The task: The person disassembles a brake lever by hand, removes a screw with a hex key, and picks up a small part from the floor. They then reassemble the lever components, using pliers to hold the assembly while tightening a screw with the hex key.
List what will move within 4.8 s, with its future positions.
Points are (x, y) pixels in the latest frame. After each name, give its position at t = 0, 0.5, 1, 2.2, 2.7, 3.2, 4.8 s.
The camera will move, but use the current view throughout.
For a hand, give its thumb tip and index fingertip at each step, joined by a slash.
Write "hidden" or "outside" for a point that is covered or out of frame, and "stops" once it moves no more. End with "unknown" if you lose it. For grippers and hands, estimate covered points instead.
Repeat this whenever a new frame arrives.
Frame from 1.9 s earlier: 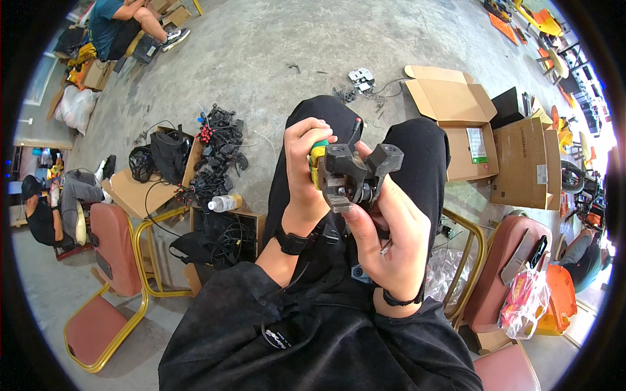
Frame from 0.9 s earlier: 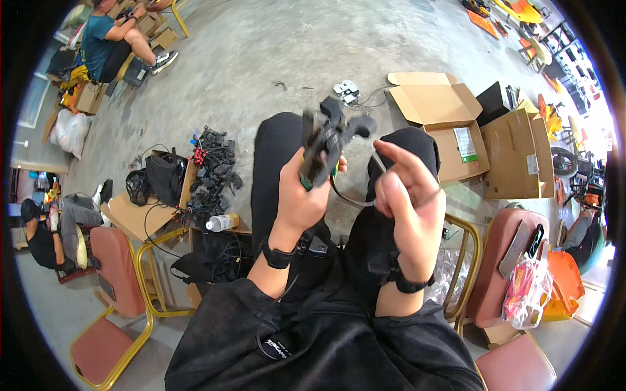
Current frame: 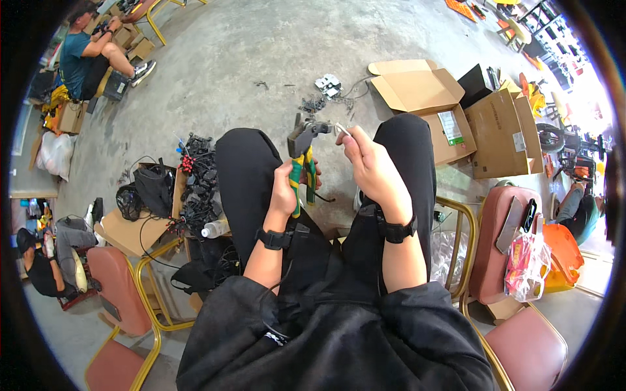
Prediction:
silver hex key: (343, 130) (329, 141) (326, 144) (326, 142) (356, 131) (340, 165) (327, 144)
right hand: (345, 141)/(346, 146) (329, 151)/(332, 146) (330, 152)/(331, 147) (332, 147)/(328, 151) (330, 150)/(332, 140) (338, 143)/(325, 162) (330, 154)/(334, 147)

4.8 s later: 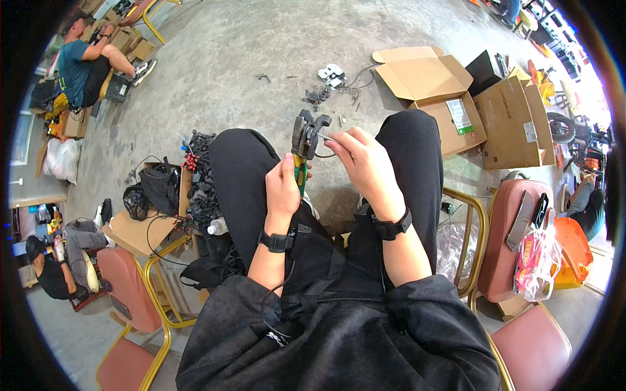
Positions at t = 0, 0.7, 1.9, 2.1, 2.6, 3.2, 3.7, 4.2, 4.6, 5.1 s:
silver hex key: (327, 138) (334, 147) (324, 135) (323, 136) (327, 139) (339, 158) (323, 136) (325, 137) (329, 138) (339, 158)
right hand: (330, 149)/(334, 141) (330, 147)/(325, 142) (338, 147)/(327, 131) (338, 148)/(327, 132) (341, 148)/(329, 136) (337, 138)/(323, 140) (331, 145)/(325, 131) (338, 148)/(327, 133) (337, 148)/(328, 134) (340, 139)/(324, 141)

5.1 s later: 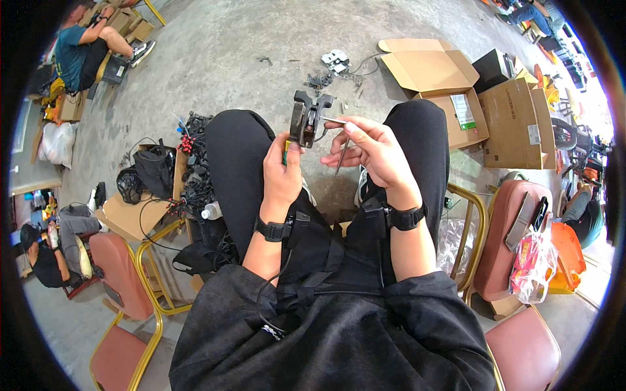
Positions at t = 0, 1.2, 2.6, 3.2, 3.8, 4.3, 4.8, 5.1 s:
green and yellow pliers: (291, 140) (295, 145) (293, 140) (296, 145) (296, 142) (300, 146) (302, 150) (303, 151)
silver hex key: (344, 145) (326, 128) (337, 119) (330, 123) (350, 155) (329, 124) stops
left hand: (296, 141)/(299, 137) (286, 139)/(307, 146) (292, 142)/(300, 143) (289, 141)/(305, 149) (298, 142)/(299, 139) (291, 141)/(308, 150) stops
right hand: (347, 125)/(329, 126) (334, 142)/(328, 125) (344, 123)/(332, 124) (335, 133)/(333, 119) (352, 121)/(329, 136) (335, 131)/(327, 128) (337, 134)/(335, 126) (337, 137)/(335, 124)

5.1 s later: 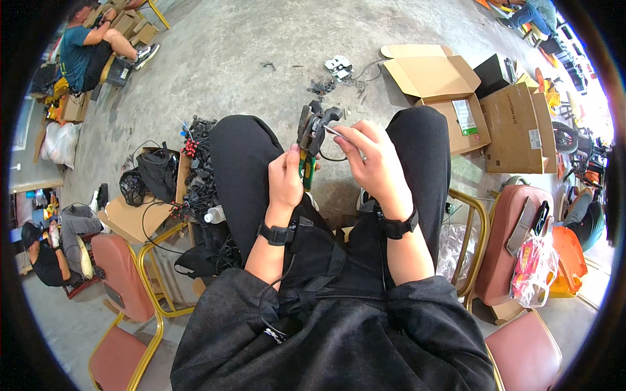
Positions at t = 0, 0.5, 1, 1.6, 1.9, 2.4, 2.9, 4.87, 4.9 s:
black brake lever assembly with cable: (316, 127) (324, 134) (313, 128) (323, 130) (313, 128) (329, 135) (329, 137) (316, 125) (317, 125)
silver hex key: (335, 133) (343, 150) (331, 134) (337, 136) (336, 135) (345, 152) (344, 151) (332, 134) (331, 134)
left hand: (291, 146)/(313, 152) (297, 149)/(319, 160) (293, 152)/(310, 154) (303, 154)/(310, 151) (296, 150)/(312, 152) (303, 153)/(320, 159) (304, 155)/(323, 161) (296, 148)/(311, 153) (295, 148)/(312, 154)
right hand: (340, 143)/(338, 130) (337, 153)/(341, 147) (338, 137)/(330, 159) (346, 131)/(334, 154) (338, 139)/(328, 152) (334, 151)/(341, 154) (337, 151)/(342, 153) (338, 139)/(333, 141) (336, 141)/(332, 140)

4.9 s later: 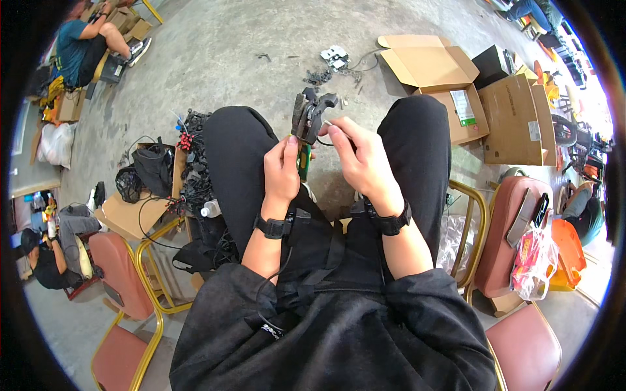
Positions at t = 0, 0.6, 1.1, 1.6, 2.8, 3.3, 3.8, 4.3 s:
black brake lever assembly with cable: (314, 114) (324, 121) (323, 121) (323, 122) (320, 113) (302, 131) (214, 213) (190, 278)
green and yellow pliers: (302, 145) (307, 147) (306, 146) (306, 145) (295, 135) (297, 175) (247, 248) (236, 279)
silver hex key: (329, 123) (335, 124) (335, 124) (336, 126) (341, 166) (340, 167) (316, 142) (311, 105)
left hand: (292, 138)/(309, 144) (300, 140)/(314, 151) (300, 141)/(311, 150) (302, 142)/(309, 150) (304, 137)/(300, 129) (273, 161)/(312, 161) (207, 241)/(260, 224) (200, 295)/(244, 260)
right hand: (334, 130)/(329, 129) (338, 136)/(340, 131) (337, 134)/(340, 131) (337, 134)/(342, 132) (344, 115)/(339, 128) (346, 173)/(335, 185) (294, 154)/(302, 142) (296, 113)/(306, 110)

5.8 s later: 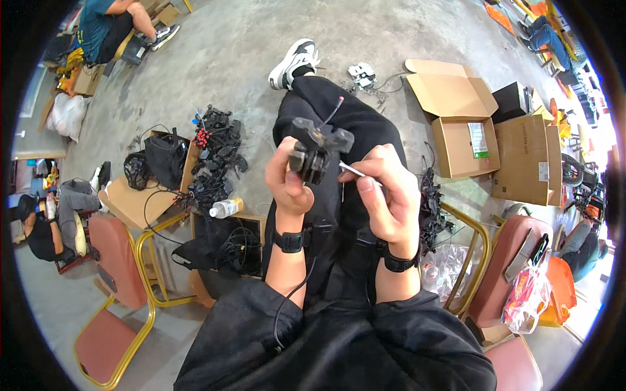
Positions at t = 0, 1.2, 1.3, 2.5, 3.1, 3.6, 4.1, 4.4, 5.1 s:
black brake lever assembly with cable: (319, 150) (314, 171) (313, 171) (311, 169) (310, 165) (310, 167) (301, 175) (295, 166) (303, 171)
green and yellow pliers: (296, 161) (295, 172) (295, 171) (292, 169) (291, 164) (290, 166) (280, 173) (274, 166) (282, 169)
silver hex key: (358, 173) (338, 176) (338, 175) (334, 185) (329, 176) (332, 181) (331, 274) (320, 275) (321, 187)
left hand: (285, 165)/(307, 144) (297, 192)/(304, 151) (297, 191)/(304, 151) (300, 175)/(305, 155) (296, 175)/(300, 150) (301, 173)/(302, 153) (289, 174)/(304, 155) (288, 169)/(302, 153) (281, 178)/(303, 159)
right hand: (354, 178)/(351, 171) (358, 170)/(333, 198) (356, 168)/(331, 195) (330, 197)/(331, 188) (348, 168)/(335, 201) (345, 168)/(339, 203) (333, 181)/(344, 203) (344, 181)/(351, 215) (323, 203)/(326, 196)

